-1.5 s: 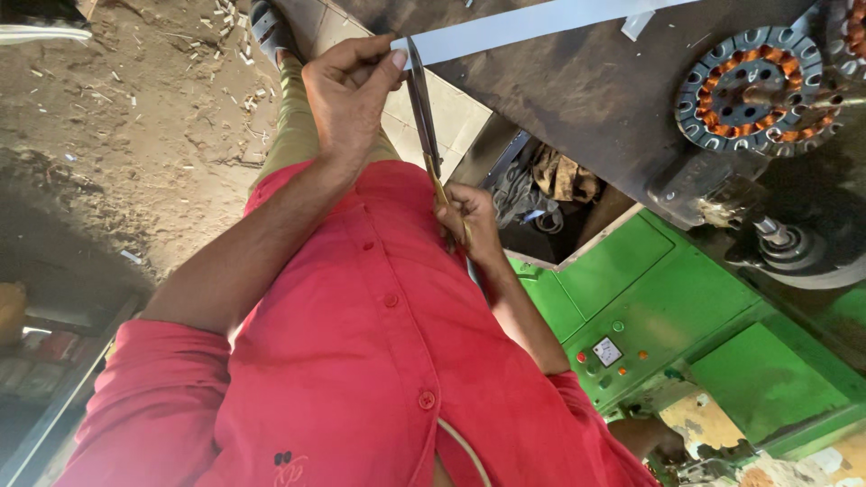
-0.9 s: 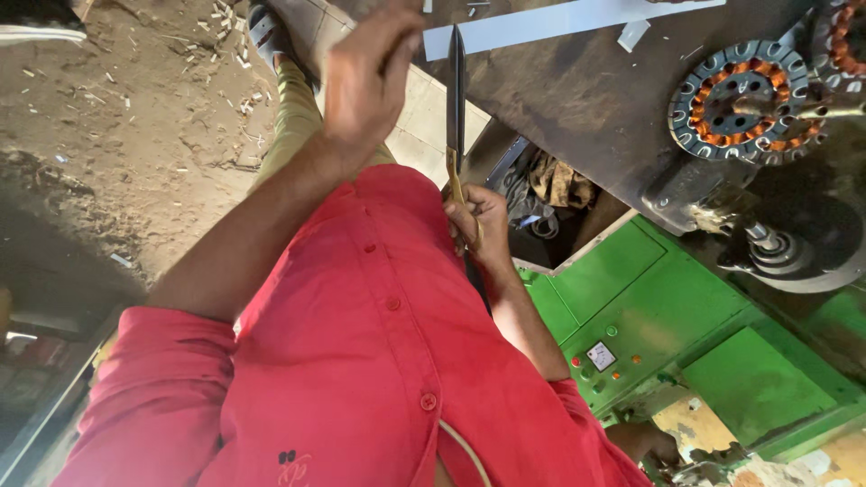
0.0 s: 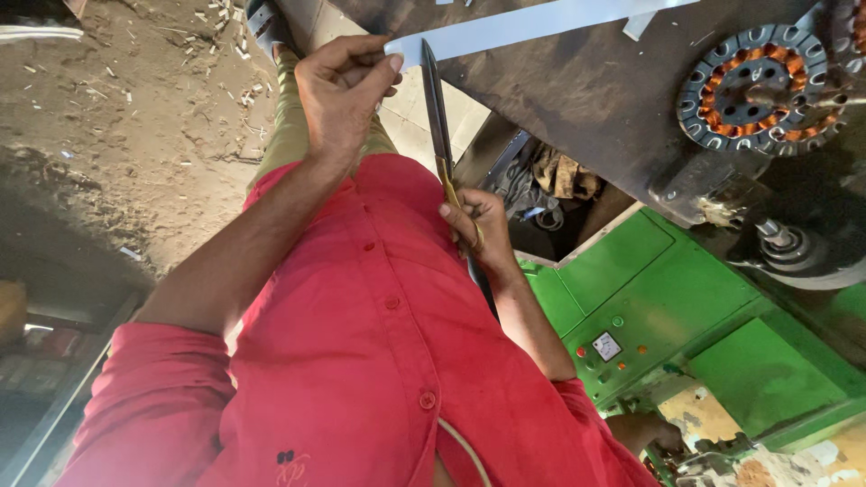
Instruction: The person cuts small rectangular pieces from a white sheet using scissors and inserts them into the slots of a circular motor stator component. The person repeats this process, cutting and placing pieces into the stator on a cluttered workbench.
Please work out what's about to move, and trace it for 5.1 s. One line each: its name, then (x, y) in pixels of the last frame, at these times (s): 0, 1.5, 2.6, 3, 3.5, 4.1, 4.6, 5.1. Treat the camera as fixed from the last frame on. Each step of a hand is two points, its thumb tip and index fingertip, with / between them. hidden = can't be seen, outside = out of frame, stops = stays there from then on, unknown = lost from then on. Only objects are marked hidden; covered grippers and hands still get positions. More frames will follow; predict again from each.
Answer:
long white strip: (539, 20) (513, 22) (491, 25) (485, 28) (507, 30) (487, 28) (469, 28) (464, 38)
left hand: (395, 58)/(389, 40) (385, 98)/(398, 87) (395, 51)/(390, 33) (394, 54)/(389, 37) (405, 80)/(416, 68) (393, 56)/(383, 31) (391, 54)/(384, 32) (389, 55)/(385, 39)
right hand: (442, 205)/(449, 221) (443, 203)/(448, 213) (449, 210)/(444, 216) (424, 206)/(435, 212) (445, 201)/(450, 211) (441, 200)/(451, 214) (460, 222)/(455, 225) (430, 206)/(442, 212)

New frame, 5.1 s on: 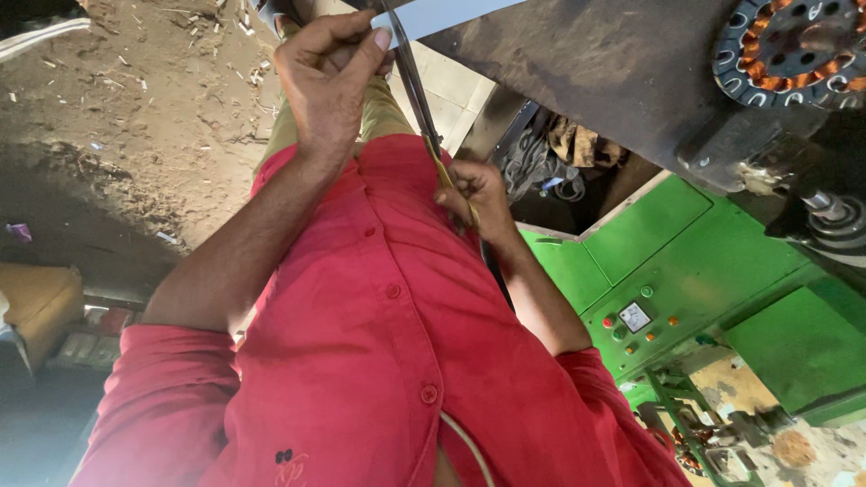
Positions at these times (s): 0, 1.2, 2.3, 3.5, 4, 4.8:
brass-handled scissors: (432, 143) (447, 143) (436, 145) (457, 160) (443, 146) (454, 147)
long white strip: (457, 8) (463, 4) (449, 13) (440, 8) (447, 13) (457, 15)
left hand: (377, 35)/(372, 17) (383, 35)/(370, 6) (390, 35)/(383, 19) (385, 26)/(377, 2) (388, 31)/(382, 10) (396, 62)/(403, 65)
right hand: (435, 193)/(448, 198) (446, 186)/(458, 200) (430, 196)/(446, 201) (464, 204)/(467, 212) (452, 190)/(455, 199) (450, 192)/(458, 203)

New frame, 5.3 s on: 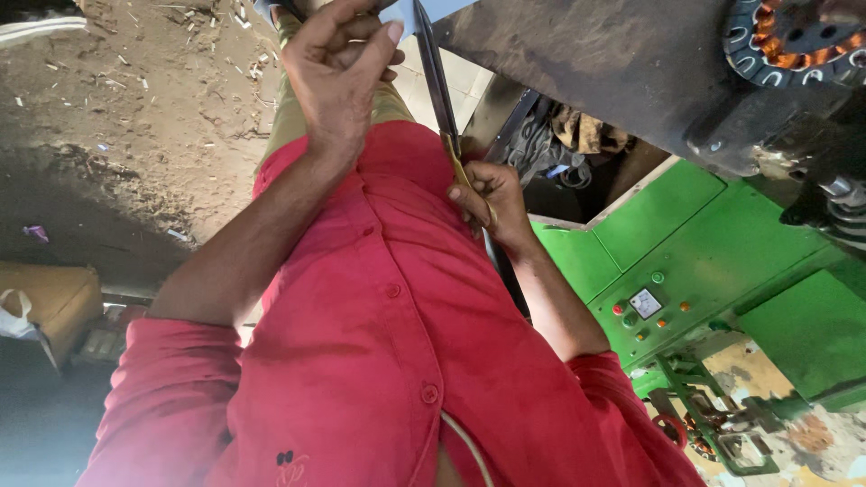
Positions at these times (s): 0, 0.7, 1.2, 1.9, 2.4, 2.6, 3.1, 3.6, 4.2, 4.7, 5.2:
brass-handled scissors: (451, 143) (451, 146) (443, 137) (451, 139) (457, 160) (451, 161) (435, 138) (455, 132) (449, 141) (462, 164) (445, 148)
long white strip: (440, 7) (445, 6) (437, 6) outside outside outside outside outside outside outside outside
left hand: (388, 32)/outside (391, 30)/(382, 1) (389, 19)/outside (379, 39)/(376, 12) (377, 19)/outside (377, 19)/outside (373, 14)/outside (391, 24)/(401, 1) (383, 41)/(367, 5) (386, 29)/(373, 10) (386, 26)/(375, 9)
right hand: (449, 188)/(460, 202) (463, 192)/(464, 198) (440, 186)/(455, 193) (452, 180)/(460, 193) (473, 205)/(464, 206) (468, 207)/(458, 205) (429, 184)/(444, 188) (453, 176)/(457, 192) (451, 182)/(457, 196) (481, 205)/(469, 207) (459, 198)/(456, 199)

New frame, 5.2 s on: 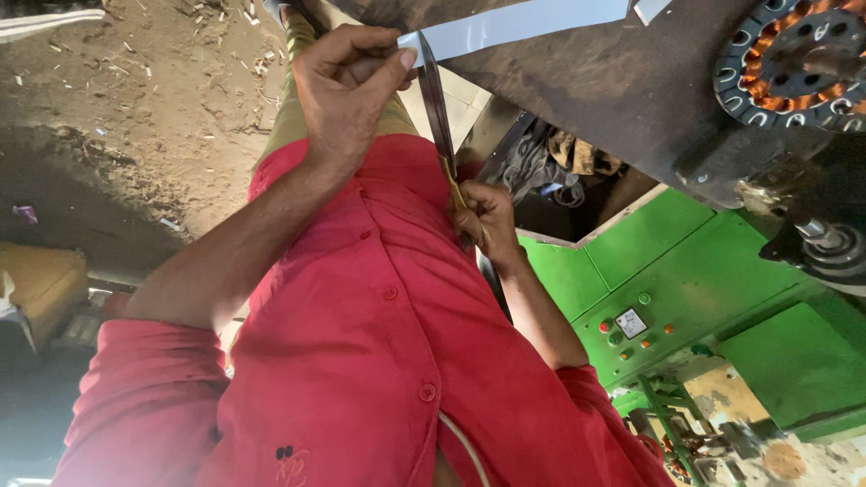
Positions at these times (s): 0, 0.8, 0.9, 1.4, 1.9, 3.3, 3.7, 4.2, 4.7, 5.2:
brass-handled scissors: (448, 168) (484, 146) (521, 133) (637, 94) stops
long white strip: (514, 22) (516, 37) (516, 37) (586, 89) (608, 96) stops
left hand: (404, 53)/(395, 37) (410, 22)/(414, 5) (409, 11)/outside (470, 16)/outside (490, 22)/outside outside outside outside outside outside
right hand: (461, 217)/(456, 217) (462, 196)/(467, 196) (488, 175)/(500, 174) (534, 140)/(566, 109) (507, 132)/(528, 110) outside outside (548, 66)/(557, 57) (471, 119)/(546, 55) (494, 135)/(491, 129)

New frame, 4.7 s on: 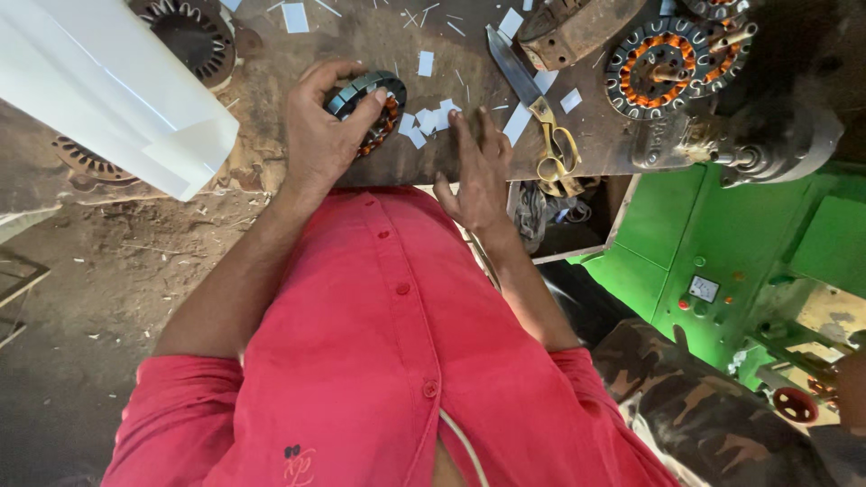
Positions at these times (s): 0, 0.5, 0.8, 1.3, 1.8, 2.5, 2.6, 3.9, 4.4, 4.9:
small white piece: hidden (460, 170) (418, 107) (376, 84) hidden hidden hidden hidden hidden hidden
left hand: (376, 93)/(361, 78) (375, 89)/(365, 79) (388, 104)/(370, 61) (373, 98)/(361, 72) (377, 89)/(362, 75) (373, 95)/(360, 86) (371, 94)/(358, 85) (372, 106)/(365, 80) stops
right hand: (441, 178)/(461, 116) (463, 180)/(457, 177) (424, 123)/(427, 110) (379, 90)/(379, 86) (463, 116)/(464, 82) (461, 177)/(454, 164) (450, 166)/(448, 155) (372, 84)/(381, 79) (431, 167)/(446, 119) (452, 184)/(448, 170)

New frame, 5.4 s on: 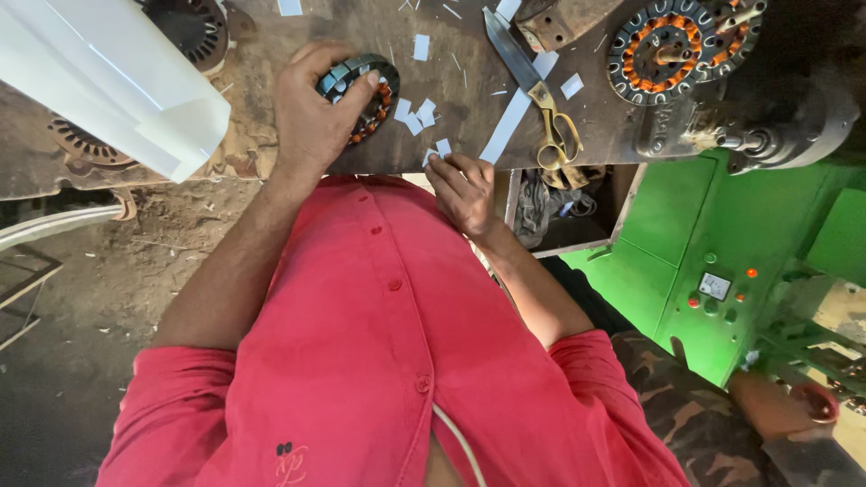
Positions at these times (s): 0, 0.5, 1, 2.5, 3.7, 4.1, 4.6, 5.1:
small white piece: (430, 158) (419, 108) (361, 74) hidden hidden hidden hidden hidden
small white piece: (444, 146) (444, 146) (444, 146) (372, 81) hidden hidden hidden hidden
small white piece: hidden hidden hidden hidden hidden (458, 166) (413, 112) hidden
left hand: (369, 77)/(358, 64) (375, 96)/(364, 55) (361, 85)/(350, 60) (368, 95)/(343, 61) (362, 81)/(345, 69) (375, 105)/(345, 49) (362, 101)/(345, 40) (359, 101)/(342, 43)
right hand: (436, 172)/(429, 165) (424, 129)/(429, 115) (365, 78)/(367, 78) (382, 101)/(382, 89) (434, 176)/(440, 122) (462, 178)/(453, 165) (419, 115)/(417, 95) (406, 122)/(371, 106)

